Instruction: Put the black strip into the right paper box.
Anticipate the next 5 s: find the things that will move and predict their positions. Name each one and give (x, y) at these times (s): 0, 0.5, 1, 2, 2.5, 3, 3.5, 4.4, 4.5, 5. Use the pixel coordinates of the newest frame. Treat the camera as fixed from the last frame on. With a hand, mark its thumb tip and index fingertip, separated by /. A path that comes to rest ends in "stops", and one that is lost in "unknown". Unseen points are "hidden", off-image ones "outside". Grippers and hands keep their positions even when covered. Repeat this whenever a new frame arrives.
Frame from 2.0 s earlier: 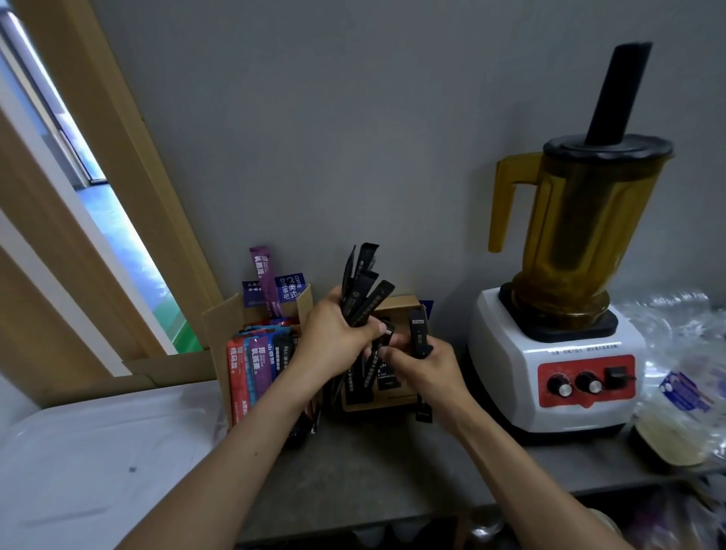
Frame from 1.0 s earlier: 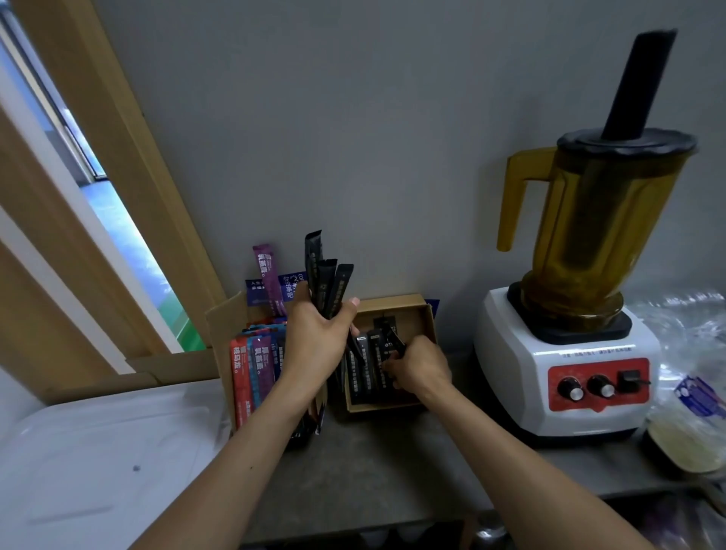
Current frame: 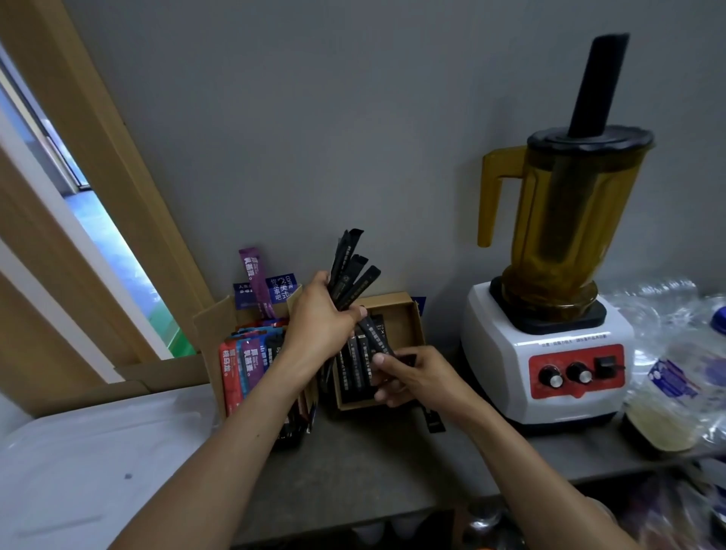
bunch of black stick sachets: (344, 290) (340, 294) (328, 297) (358, 299) (348, 289) (353, 299) (341, 298) (352, 315) (355, 313) (320, 299)
black stick sachet: (394, 365) (390, 354) (381, 352) hidden hidden hidden hidden hidden hidden hidden
black stick sachet: hidden hidden hidden (383, 349) (381, 351) (404, 326) (398, 352) hidden hidden hidden
black stick sachet: hidden hidden hidden hidden hidden hidden hidden (369, 321) (374, 319) (386, 318)
left hand: (365, 305)/(348, 283) (362, 304)/(345, 290) (353, 308)/(337, 292) (374, 320)/(360, 294) (360, 308)/(346, 286) (362, 330)/(350, 309) (363, 313)/(345, 297) (376, 335)/(357, 312) (380, 339)/(360, 314) (357, 309)/(358, 318)
right hand: (376, 356)/(371, 368) (381, 355)/(387, 351) (379, 351)/(386, 343) (374, 377)/(367, 346) (402, 346)/(380, 356) (418, 331)/(415, 320) (396, 339)/(401, 317) (377, 307)/(376, 312) (391, 303)/(386, 308) (418, 325)/(413, 313)

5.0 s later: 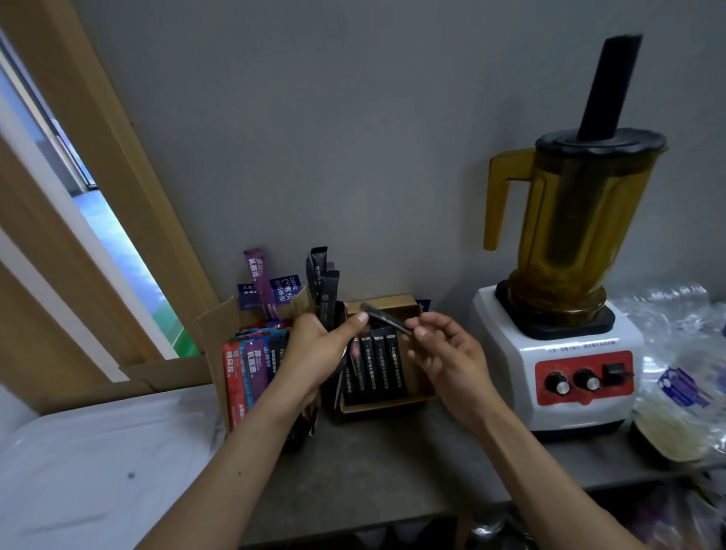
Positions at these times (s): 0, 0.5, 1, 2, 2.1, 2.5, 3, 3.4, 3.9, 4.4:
bunch of black stick sachets: (324, 302) (345, 295) (389, 304) (341, 288) (336, 283) (343, 288) (341, 289) (355, 300) (393, 305) (359, 297)
black stick sachet: (390, 321) (402, 336) (407, 353) hidden hidden hidden hidden hidden hidden hidden
black stick sachet: hidden hidden hidden (390, 335) (396, 330) (400, 332) (407, 343) (403, 348) (416, 354) (416, 348)
left hand: (361, 312)/(362, 321) (377, 313)/(369, 294) (397, 322)/(389, 309) (377, 292)/(369, 291) (371, 288)/(364, 285) (379, 305)/(368, 297) (386, 316)/(368, 303) (383, 323)/(376, 312) (409, 330)/(401, 319) (389, 303)/(382, 311)
right hand: (422, 329)/(418, 317) (415, 347)/(407, 328) (400, 385)/(398, 374) (404, 358)/(402, 354) (409, 360)/(406, 354) (418, 361)/(414, 356) (411, 378)/(426, 364) (419, 378)/(423, 372) (392, 407)/(407, 385) (394, 386)/(395, 378)

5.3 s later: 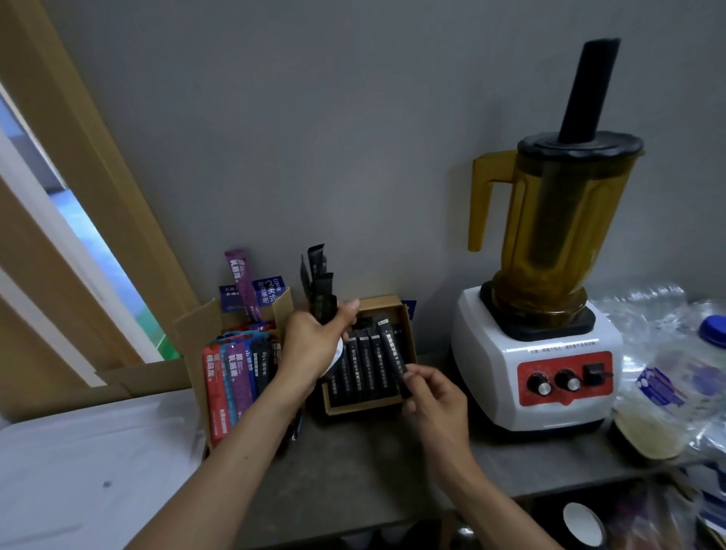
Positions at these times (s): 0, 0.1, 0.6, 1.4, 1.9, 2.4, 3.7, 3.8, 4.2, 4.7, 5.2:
bunch of black stick sachets: (322, 299) (329, 305) (327, 301) (296, 297) (320, 303) (317, 297) (331, 329) (323, 329) (315, 344) (307, 334) (300, 330)
black stick sachet: (394, 354) (391, 355) (362, 355) hidden hidden hidden hidden hidden hidden hidden hidden
black stick sachet: hidden hidden hidden hidden (344, 365) (370, 348) hidden hidden hidden hidden hidden
black stick sachet with red mark: hidden hidden hidden hidden hidden hidden (384, 340) (386, 332) (371, 337) (357, 351) (332, 371)
left hand: (355, 302)/(352, 323) (369, 317)/(363, 330) (360, 320)/(350, 325) (327, 295)/(333, 325) (349, 305)/(360, 319) (348, 306)/(340, 337) (359, 361)/(352, 358) (356, 359)/(352, 364) (348, 368)/(347, 376) (337, 346)/(331, 375) (324, 332)/(325, 363)
right hand: (408, 376)/(401, 372) (406, 376)/(399, 372) (367, 367)/(367, 359) (343, 357)/(344, 360) (343, 376)/(349, 376) (378, 382)/(388, 376) (390, 330)/(399, 317) (375, 340)/(385, 328) (369, 352)/(374, 339) (361, 356)/(367, 348) (338, 377)/(339, 370)

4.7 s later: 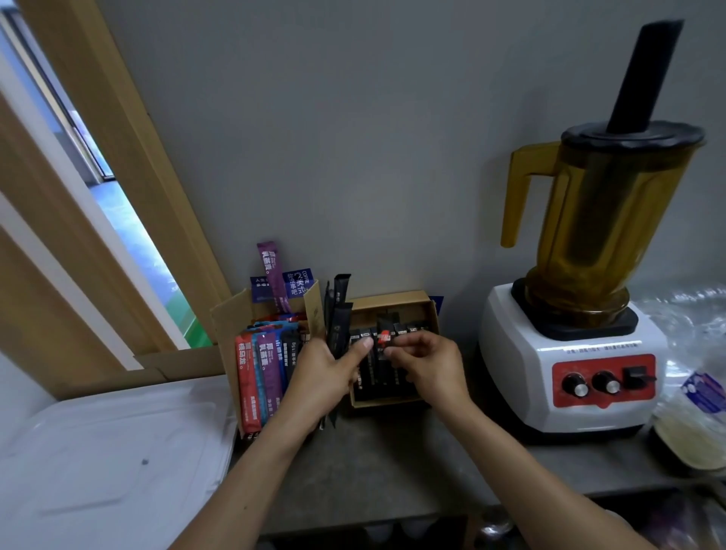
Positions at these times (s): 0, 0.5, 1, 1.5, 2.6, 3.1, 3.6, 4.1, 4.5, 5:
bunch of black stick sachets: (337, 327) (330, 322) (341, 311) (354, 309) (334, 303) (348, 304) (344, 308) (346, 305) (350, 320) (353, 321)
black stick sachet with red mark: (385, 345) (359, 364) hidden hidden (359, 363) hidden hidden hidden hidden hidden
black stick sachet: hidden hidden hidden (398, 358) (375, 359) hidden hidden hidden hidden hidden
black stick sachet: hidden hidden hidden hidden hidden (379, 359) (396, 361) (391, 354) (388, 351) hidden
left hand: (366, 339)/(360, 368) (354, 325)/(353, 355) (363, 313)/(369, 349) (385, 322)/(380, 327) (361, 320)/(364, 345) (383, 308)/(380, 334) (386, 327)/(379, 333) (380, 323)/(379, 331) (380, 329)/(368, 355) (358, 328)/(369, 339)
right hand: (388, 350)/(394, 343) (364, 370)/(365, 363) (383, 371)/(388, 375) (402, 394)/(404, 382) (379, 370)/(381, 362) (382, 380)/(389, 373) (405, 388)/(402, 383) (402, 360)/(403, 354) (393, 363)/(390, 360) (405, 331)/(400, 335)

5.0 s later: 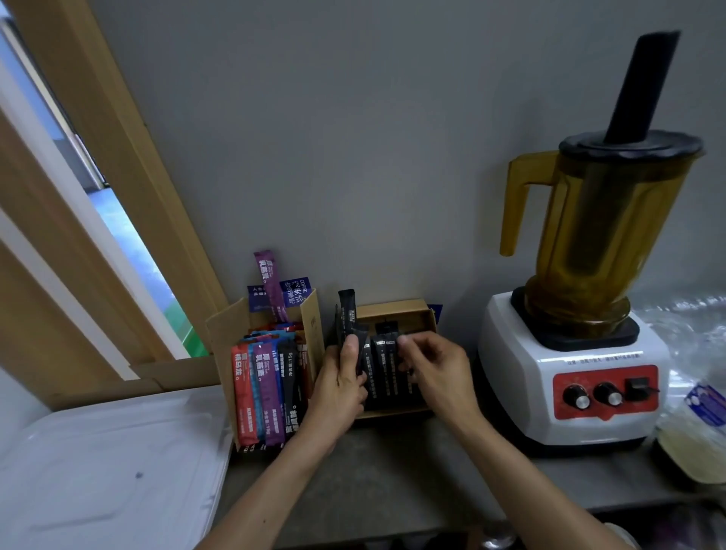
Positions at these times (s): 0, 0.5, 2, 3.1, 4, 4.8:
bunch of black stick sachets: (351, 331) (368, 360) (358, 324) (365, 331) (345, 322) (343, 335)
black stick sachet: hidden (403, 327) (400, 362) hidden hidden hidden
black stick sachet: hidden hidden hidden (386, 350) (407, 364) (405, 351)
left hand: (355, 338)/(367, 349) (374, 357)/(385, 371) (383, 318)/(371, 329) (375, 343)/(379, 338) (381, 332)/(380, 341) (364, 342)/(372, 349)
right hand: (403, 341)/(398, 345) (419, 316)/(413, 321) (399, 370)/(401, 358) (398, 342)/(395, 346) (429, 359)/(419, 371) (413, 362)/(413, 356)

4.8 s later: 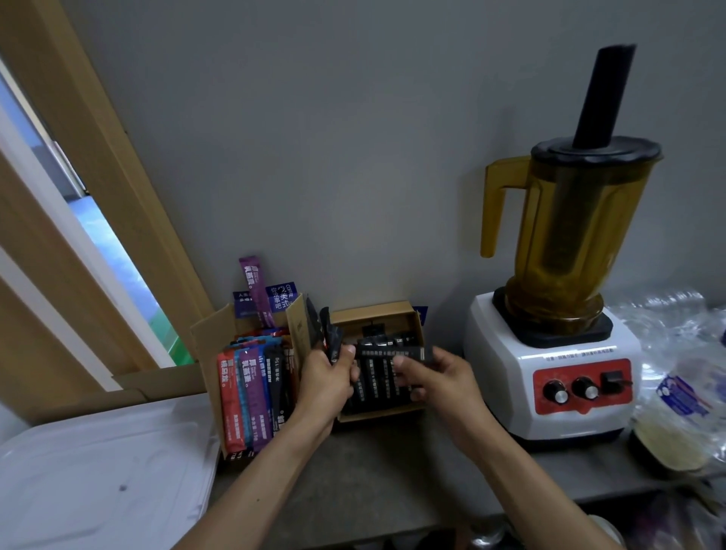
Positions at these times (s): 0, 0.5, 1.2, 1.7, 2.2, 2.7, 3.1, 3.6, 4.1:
bunch of black stick sachets: (329, 338) (337, 344) (349, 363) (339, 339) (313, 325) (326, 324) (344, 346) (348, 329) (352, 344)
black stick sachet: hidden hidden hidden (371, 368) (372, 366) (385, 357) (406, 364) (404, 365) (398, 362)
left hand: (350, 344)/(358, 351) (362, 354)/(357, 360) (356, 365)/(361, 364) (363, 349)/(372, 353) (349, 331)/(333, 348) (353, 334)/(363, 345) (378, 372)/(376, 370) (359, 333)/(366, 349) (359, 357)/(371, 348)
right hand: (398, 363)/(398, 357) (401, 350)/(404, 333) (399, 360)/(400, 351) (369, 403)/(388, 399) (383, 392)/(381, 391) (414, 371)/(417, 360) (413, 349)/(422, 341) (409, 346)/(409, 334) (395, 356)/(396, 348)

